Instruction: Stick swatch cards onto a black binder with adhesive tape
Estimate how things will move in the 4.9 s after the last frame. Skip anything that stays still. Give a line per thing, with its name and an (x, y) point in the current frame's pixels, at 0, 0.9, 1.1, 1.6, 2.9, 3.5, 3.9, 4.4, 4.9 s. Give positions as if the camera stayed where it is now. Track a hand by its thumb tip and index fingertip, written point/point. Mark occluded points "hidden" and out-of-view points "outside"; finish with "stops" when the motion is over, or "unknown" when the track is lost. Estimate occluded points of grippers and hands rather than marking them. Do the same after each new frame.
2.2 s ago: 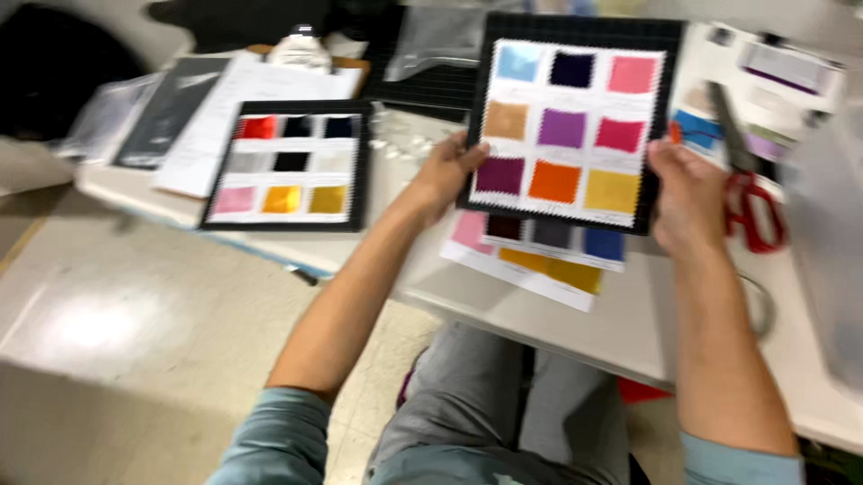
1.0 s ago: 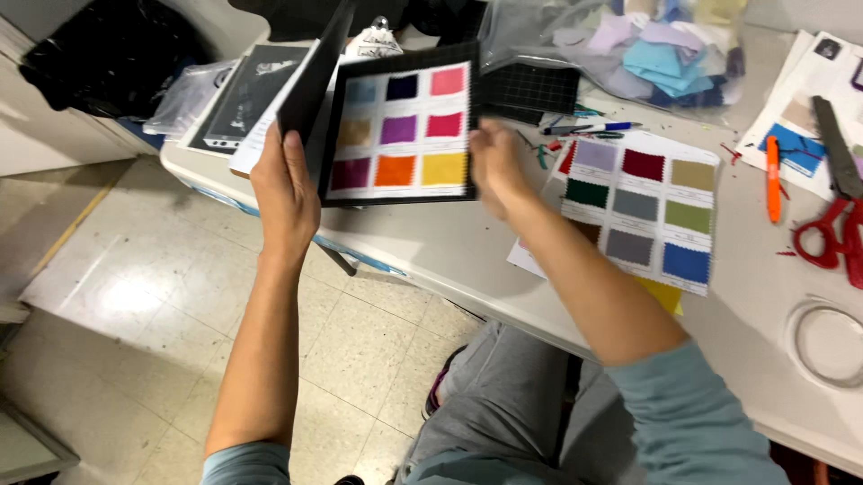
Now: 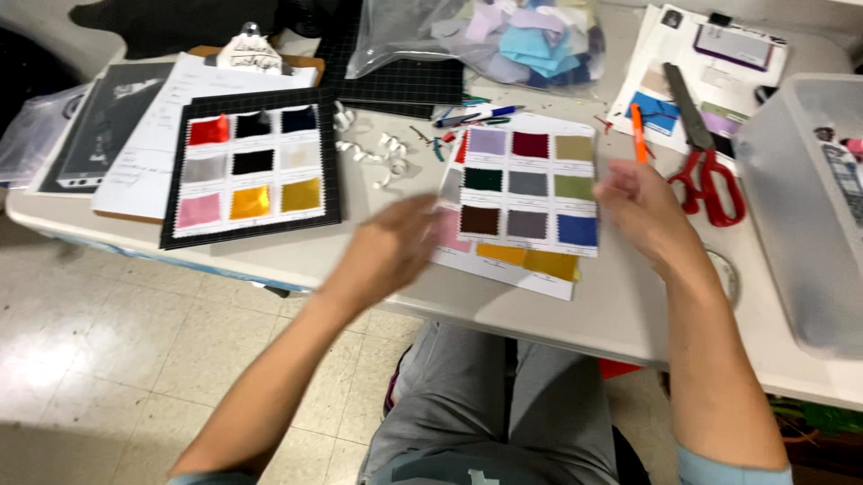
swatch card with lavender, burgundy and grey squares: (527, 185) (545, 185) (547, 185) (572, 180) (808, 120) (795, 119) (729, 73) (597, 90) (588, 80)
left hand: (433, 241)/(445, 220) (475, 244)/(479, 229) (474, 244)/(479, 231) (484, 254)/(476, 214) (535, 287)/(514, 218) (523, 287)/(514, 216) (558, 199)/(529, 147) (518, 109)/(519, 82) (506, 105)/(510, 80)
right hand: (596, 190)/(616, 166) (597, 201)/(619, 185) (605, 206)/(609, 185) (632, 196)/(629, 174) outside outside (834, 79)/(835, 60) (655, 122)/(685, 77) (636, 114)/(667, 72)

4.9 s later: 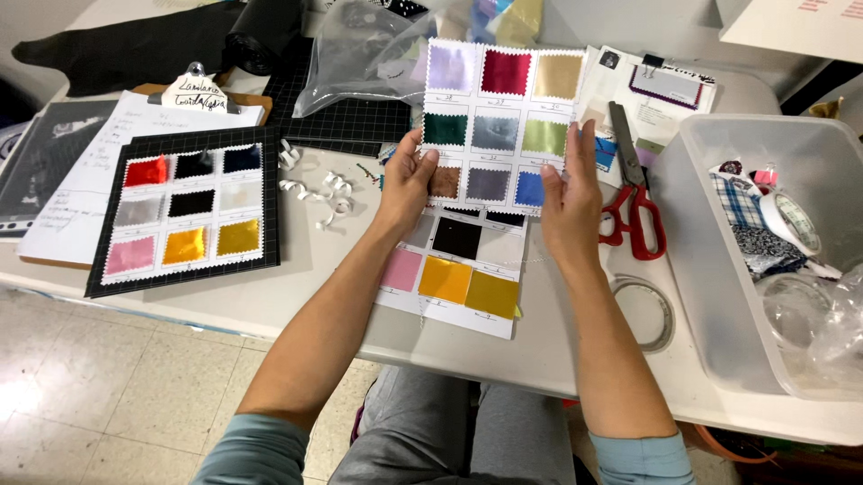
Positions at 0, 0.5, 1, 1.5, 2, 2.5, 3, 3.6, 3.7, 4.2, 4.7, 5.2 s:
swatch card with lavender, burgundy and grey squares: (495, 133) (492, 133) (517, 132) (570, 119) (652, 97) (654, 100) (516, 140) (536, 179) stops
swatch card with green, teal and coral squares: hidden (547, 79) (521, 132) (501, 174) (483, 134) (486, 132) (445, 116) hidden hidden hidden hidden hidden
black grid-patterned board: (344, 115) (344, 115) (344, 115) (344, 115) (344, 115) (344, 115) (344, 115) (344, 115) (344, 115) (333, 98) (332, 89) (337, 93)
left hand: (435, 149)/(438, 125) (432, 152)/(434, 131) (429, 159)/(432, 136) (452, 171)/(438, 154) (416, 151)/(424, 142) (419, 142)/(428, 133) (436, 156)/(443, 141) (359, 143)/(357, 126) (365, 143)/(364, 126) (367, 142)/(360, 122) (355, 110)/(362, 96) (361, 114)/(364, 102)
right hand: (550, 162)/(576, 123) (539, 160)/(558, 170) (572, 155)/(577, 145) (603, 151)/(600, 151) (686, 143)/(669, 142) (684, 147)/(667, 145) (562, 164)/(579, 148) (531, 164)/(560, 128) (466, 144)/(472, 128) (399, 123)/(408, 121) (364, 106)/(389, 89) (367, 113)/(390, 86)

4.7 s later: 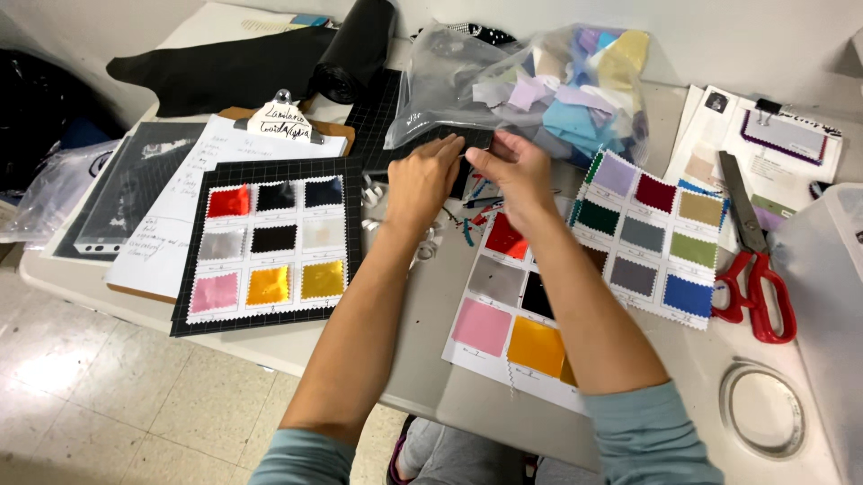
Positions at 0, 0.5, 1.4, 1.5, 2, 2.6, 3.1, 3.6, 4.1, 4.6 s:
left hand: (457, 155)/(465, 140) (464, 160)/(467, 146) (462, 159)/(464, 145) (462, 158)/(465, 145) (461, 157)/(463, 144) (460, 155)/(462, 144) (459, 154)/(460, 143) (458, 155)/(459, 145) (455, 142)/(449, 149) (479, 137)/(471, 145)

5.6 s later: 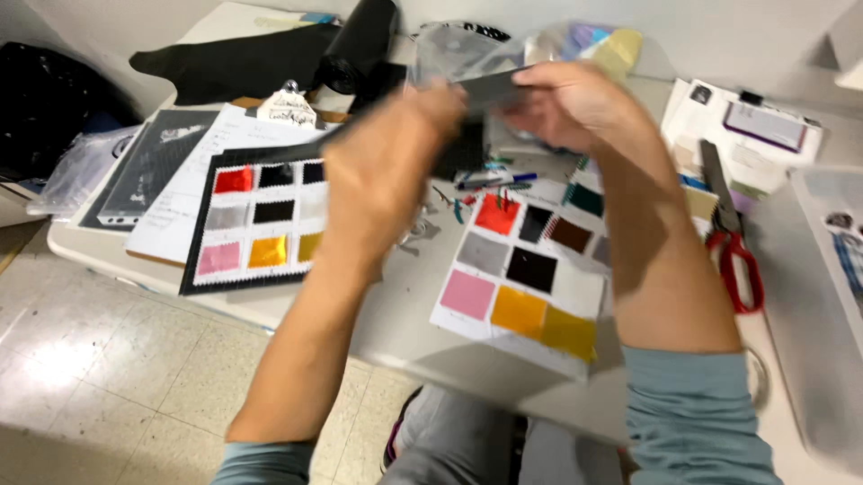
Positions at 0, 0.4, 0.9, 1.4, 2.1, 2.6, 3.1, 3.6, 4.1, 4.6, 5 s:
swatch card with lavender, burgundy and grey squares: (593, 216) (593, 216) (593, 216) (593, 216) (593, 216) (593, 216) (633, 219) (811, 131) (519, 263) (480, 259) (488, 265)
black grid-patterned board: (452, 102) (568, 285) (580, 353) (574, 341) (569, 312) (535, 286) (525, 272) (580, 321) (579, 367) stops
left hand: (439, 125)/(461, 104) (586, 397)/(609, 364) (533, 411)/(575, 390) (533, 402)/(573, 379) (490, 375)/(525, 335) (467, 372)/(488, 326) (455, 390)/(487, 328) (519, 358)/(565, 337) (485, 250)/(448, 216) (446, 238)/(424, 224) (443, 248)/(435, 237)
right hand: (514, 82)/(502, 89) (657, 239)/(667, 200) (657, 303)/(684, 265) (647, 305)/(685, 269) (694, 256)/(735, 243) (673, 217)/(732, 198) (680, 188)/(684, 164) outside (588, 220)/(577, 202) (530, 213)/(524, 195) (539, 213)/(534, 190)

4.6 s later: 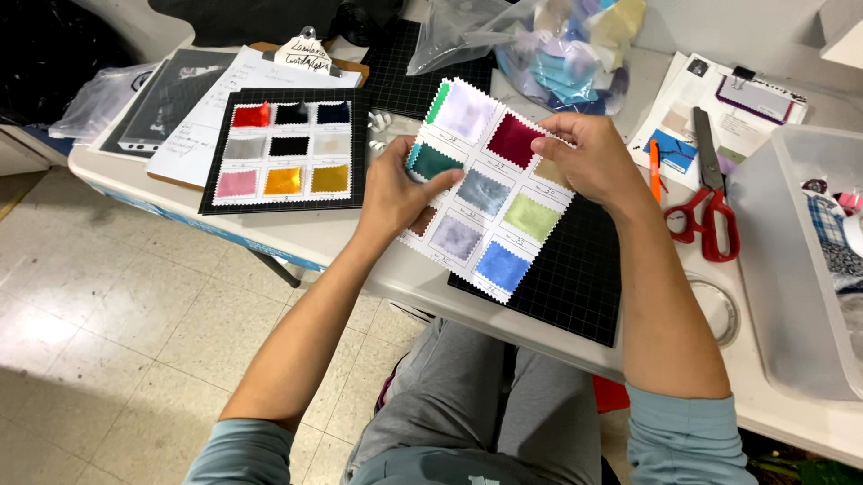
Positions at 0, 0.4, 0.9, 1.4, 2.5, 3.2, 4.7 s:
swatch card with lavender, burgundy and grey squares: (483, 191) (489, 197) (532, 167) (592, 159) (559, 255) (563, 246) (563, 246)
swatch card with green, teal and coral squares: hidden hidden hidden (521, 155) (394, 165) stops
thin roll of adhesive tape: (705, 311) (705, 311) (705, 311) (705, 311) (705, 311) (647, 245) (503, 344)
left hand: (453, 166)/(433, 155) (450, 173)/(443, 166) (456, 157)/(474, 160) (454, 139)/(469, 148) (560, 333)/(574, 291) (568, 213)/(569, 201) (520, 189)/(527, 174)
right hand: (532, 143)/(527, 129) (540, 145)/(537, 125) (593, 171)/(632, 123) (645, 161)/(654, 153) (724, 322)/(759, 323) (662, 265)/(673, 248) (508, 298)/(512, 304)

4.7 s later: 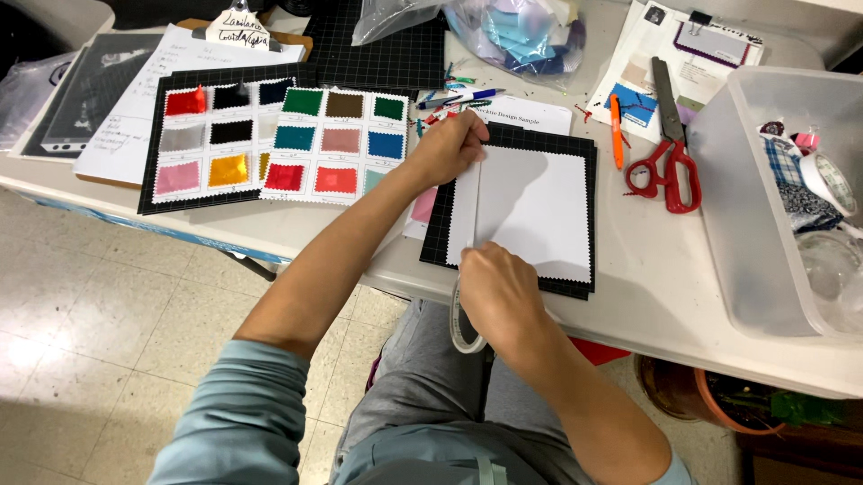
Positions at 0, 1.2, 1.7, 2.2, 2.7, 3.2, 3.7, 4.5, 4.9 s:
thin roll of adhesive tape: (469, 315) (488, 310) (500, 292) (575, 277) (594, 247) (605, 290) (574, 318) (570, 318) (578, 318)
left hand: (476, 157)/(482, 140) (472, 236)/(471, 215) (460, 245)/(464, 228) (470, 244)/(468, 220) (563, 214)/(558, 221) (573, 162)/(572, 164) (556, 169)/(553, 164) (558, 173)/(558, 166) (561, 154)/(565, 145)
right hand: (469, 269)/(475, 274) (493, 273)/(484, 269) (488, 264)/(485, 258) (569, 250)/(566, 238) (589, 225)/(592, 219) (606, 247)/(605, 242) (574, 269)/(568, 284) (571, 273)/(568, 285) (573, 279)/(567, 289)

